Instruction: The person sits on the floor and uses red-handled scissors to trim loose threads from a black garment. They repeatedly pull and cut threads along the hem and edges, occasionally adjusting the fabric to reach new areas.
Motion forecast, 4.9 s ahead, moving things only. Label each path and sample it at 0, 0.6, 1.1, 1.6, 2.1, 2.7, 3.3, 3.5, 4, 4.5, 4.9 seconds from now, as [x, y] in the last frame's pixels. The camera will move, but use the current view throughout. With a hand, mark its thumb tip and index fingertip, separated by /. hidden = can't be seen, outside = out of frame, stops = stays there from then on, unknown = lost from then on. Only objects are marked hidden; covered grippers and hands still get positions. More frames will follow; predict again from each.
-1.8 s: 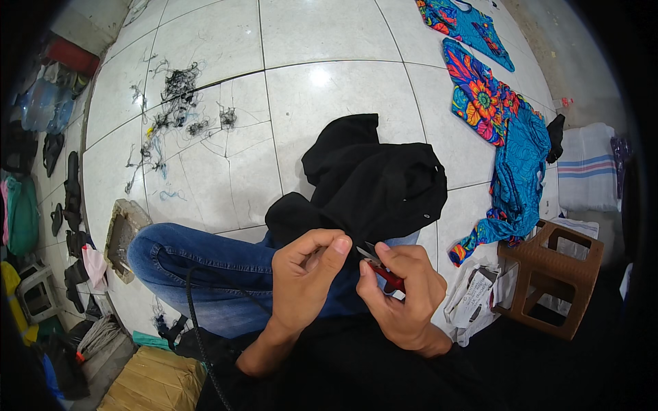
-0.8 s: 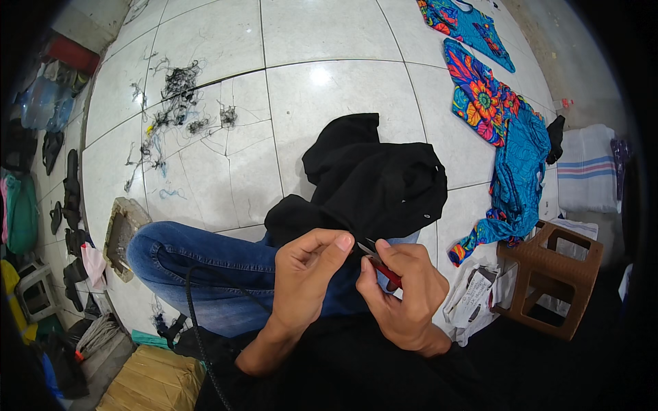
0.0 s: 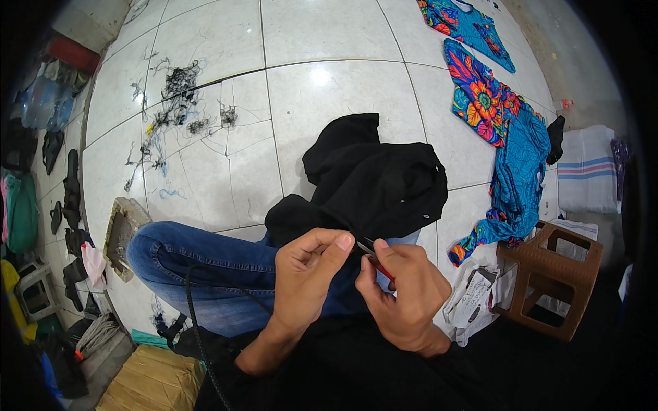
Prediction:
red-handled scissors: [380, 266] [377, 264] [381, 249] [379, 251] [388, 252] [370, 281] [396, 270] [392, 269] [386, 274] [383, 272] [382, 259]
left hand: [344, 243]/[353, 236] [346, 245]/[357, 242] [347, 238]/[356, 233] [348, 239]/[354, 236] [350, 237]/[354, 239] [341, 235]/[351, 241] [344, 238]/[350, 244] [346, 241]/[350, 246] [346, 241]/[345, 254] [346, 240]/[349, 253] [346, 235]/[353, 241]
right hand: [367, 259]/[380, 242] [361, 257]/[379, 244] [359, 253]/[375, 228] [380, 258]/[374, 235] [357, 251]/[368, 225] [354, 253]/[360, 240] [369, 264]/[394, 242] [366, 264]/[388, 247] [363, 267]/[384, 252] [364, 262]/[381, 249] [354, 266]/[373, 239]

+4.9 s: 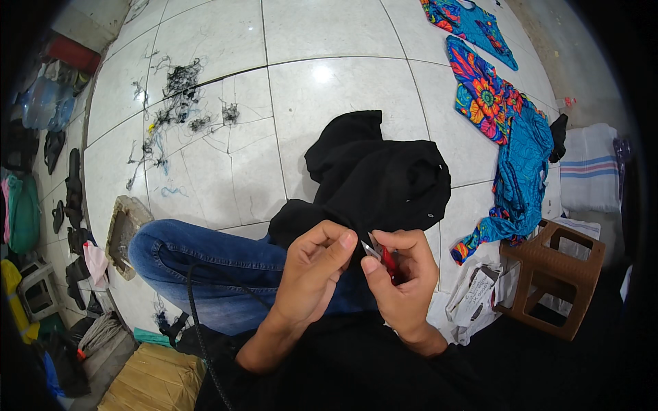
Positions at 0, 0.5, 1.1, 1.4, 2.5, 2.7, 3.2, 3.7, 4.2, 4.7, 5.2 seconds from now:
red-handled scissors: [383, 257] [384, 253] [394, 233] [389, 253] [406, 254] [411, 247] [408, 246] [408, 253] [411, 249] [406, 263] [411, 247]
left hand: [348, 233]/[355, 239] [346, 233]/[356, 234] [349, 240]/[357, 241] [318, 239]/[359, 209] [364, 245]/[362, 235] [364, 242]/[359, 236] [358, 245]/[352, 236] [359, 250]/[364, 234] [354, 242]/[349, 235] [358, 248]/[362, 236] [348, 239]/[342, 235]
right hand: [356, 264]/[374, 237] [359, 259]/[375, 233] [376, 248]/[392, 219] [354, 243]/[376, 218] [375, 246]/[369, 240] [383, 245]/[376, 243] [382, 245]/[371, 235] [375, 250]/[369, 235] [377, 246]/[371, 236] [372, 252]/[372, 239] [378, 244]/[373, 238]

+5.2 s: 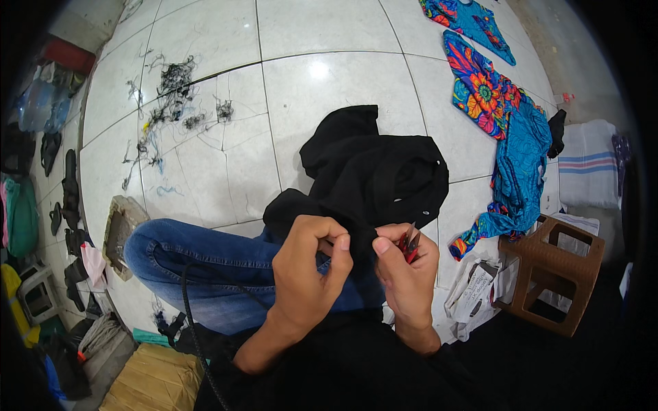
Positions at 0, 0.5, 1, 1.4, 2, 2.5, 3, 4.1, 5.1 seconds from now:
black garment: [367, 180] [365, 180] [366, 180] [367, 180] [371, 182] [380, 184] [378, 191] [373, 190] [378, 187]
red-handled scissors: [409, 245] [403, 246] [413, 238] [416, 238] [435, 237] [333, 302] hidden [340, 307] [340, 307]
left hand: [344, 236]/[338, 233] [368, 245]/[349, 216] [345, 233]/[334, 221] [356, 239]/[353, 229] [340, 243]/[343, 235] [393, 230]/[397, 221] [366, 228]/[371, 221] [374, 234]/[379, 211] [333, 253]/[339, 216]
right hand: [375, 242]/[370, 235] [371, 239]/[366, 232] [381, 237]/[377, 230] [385, 238]/[381, 232] [404, 240]/[399, 234] [318, 294]/[320, 268] [275, 295]/[279, 291] [375, 246]/[372, 228] [421, 221]/[411, 221]

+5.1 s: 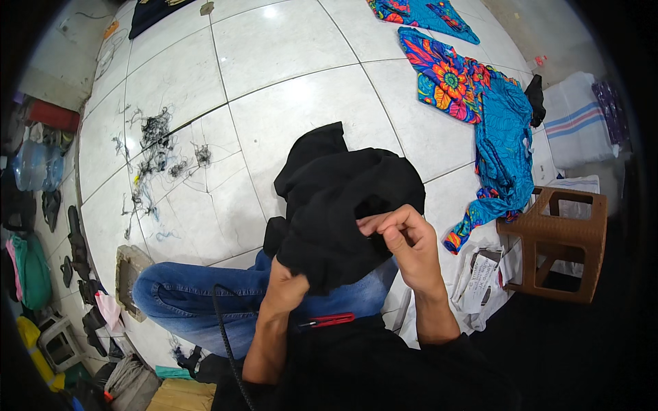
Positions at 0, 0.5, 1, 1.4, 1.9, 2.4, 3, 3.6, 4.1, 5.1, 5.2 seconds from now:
black garment: [344, 203] [342, 203] [345, 203] [340, 203] [338, 203] [343, 202] [337, 199] [340, 199] [334, 200] [323, 201] [327, 200]
loose black thread: hidden hidden hidden hidden hidden [460, 282] [523, 236] [546, 214] [420, 206] [190, 178] [190, 178]
small white size sticker: hidden hidden [355, 248] [352, 246] [296, 273] [295, 287] [273, 279] [272, 267] [280, 268] [280, 268] [286, 258]
left hand: [316, 271]/[318, 236] [291, 238]/[298, 214] [325, 249]/[323, 232] [279, 225]/[299, 209] [255, 213]/[291, 222] [292, 216]/[322, 238] [255, 208]/[284, 226] [252, 204]/[282, 219] [256, 239]/[238, 228] [179, 193]/[154, 191] [225, 198]/[194, 189]
right hand: [386, 229]/[377, 231] [436, 195]/[429, 195] [412, 331]/[394, 349] [407, 287]/[409, 290] [412, 306]/[423, 295] [431, 351]/[375, 290] [447, 215]/[469, 200] [553, 192]/[540, 195] [447, 246]/[413, 163] [318, 275]/[312, 255] [320, 264]/[319, 253]

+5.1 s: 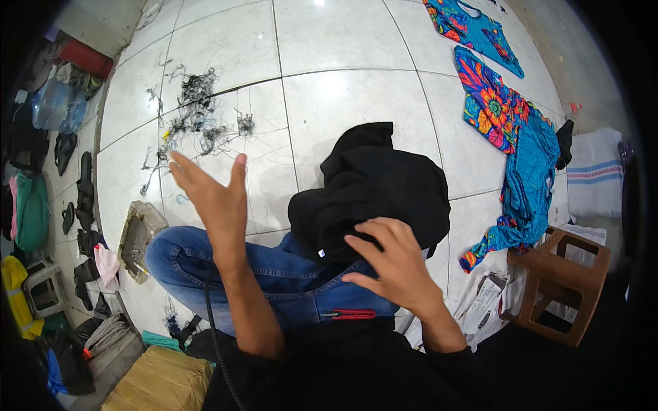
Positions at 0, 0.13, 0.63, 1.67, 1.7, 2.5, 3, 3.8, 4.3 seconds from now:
black garment: [372, 195] [374, 196] [383, 198] [385, 213] [384, 214] [377, 210] [377, 210] [387, 209] [380, 203]
narrow black fabric strip: hidden hidden hidden [490, 279] [489, 279] [468, 269] [453, 261] stops
small white size sticker: [321, 253] [326, 244] [423, 199] [369, 299] [369, 299] [369, 299] [365, 286] [358, 267] [360, 244]
left hand: [226, 155]/[197, 147] [275, 171]/[243, 155] [327, 214]/[336, 223] [301, 216]/[309, 206] [299, 217]/[307, 206] [455, 371]/[456, 350] [310, 247]/[325, 237] [354, 273]/[359, 254] [354, 236]/[354, 249]
right hand: [354, 267]/[354, 246] [357, 256]/[360, 245] [459, 213]/[463, 198] [570, 282]/[564, 285] [571, 290]/[567, 292] [430, 261]/[431, 260] [366, 310]/[369, 302] [391, 278]/[400, 264] [417, 232]/[421, 227]

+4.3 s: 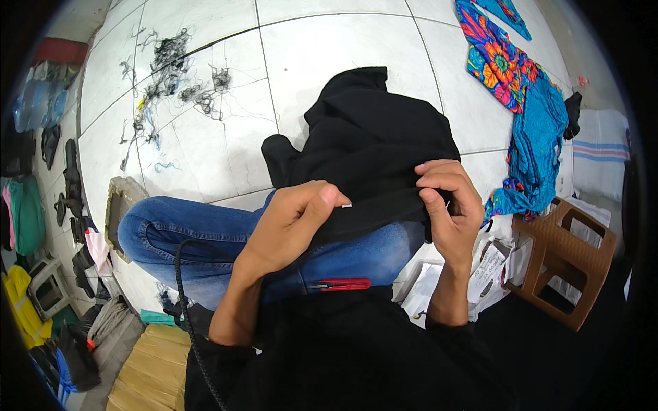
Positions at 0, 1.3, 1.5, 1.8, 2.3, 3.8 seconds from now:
black garment: [370, 154] [359, 151] [355, 152] stops
small white size sticker: [347, 204] [325, 231] [326, 241] [325, 250] [328, 241] [317, 230]
left hand: [338, 195]/[342, 210] [300, 214]/[303, 218] [309, 226]/[309, 225] [309, 233]/[306, 238] [318, 229]/[299, 222] [303, 211]/[311, 220]
right hand: [417, 190]/[422, 185] [378, 245]/[389, 235] [361, 239]/[370, 223] [346, 237]/[352, 213] [350, 238]/[357, 228] [350, 229]/[349, 221]

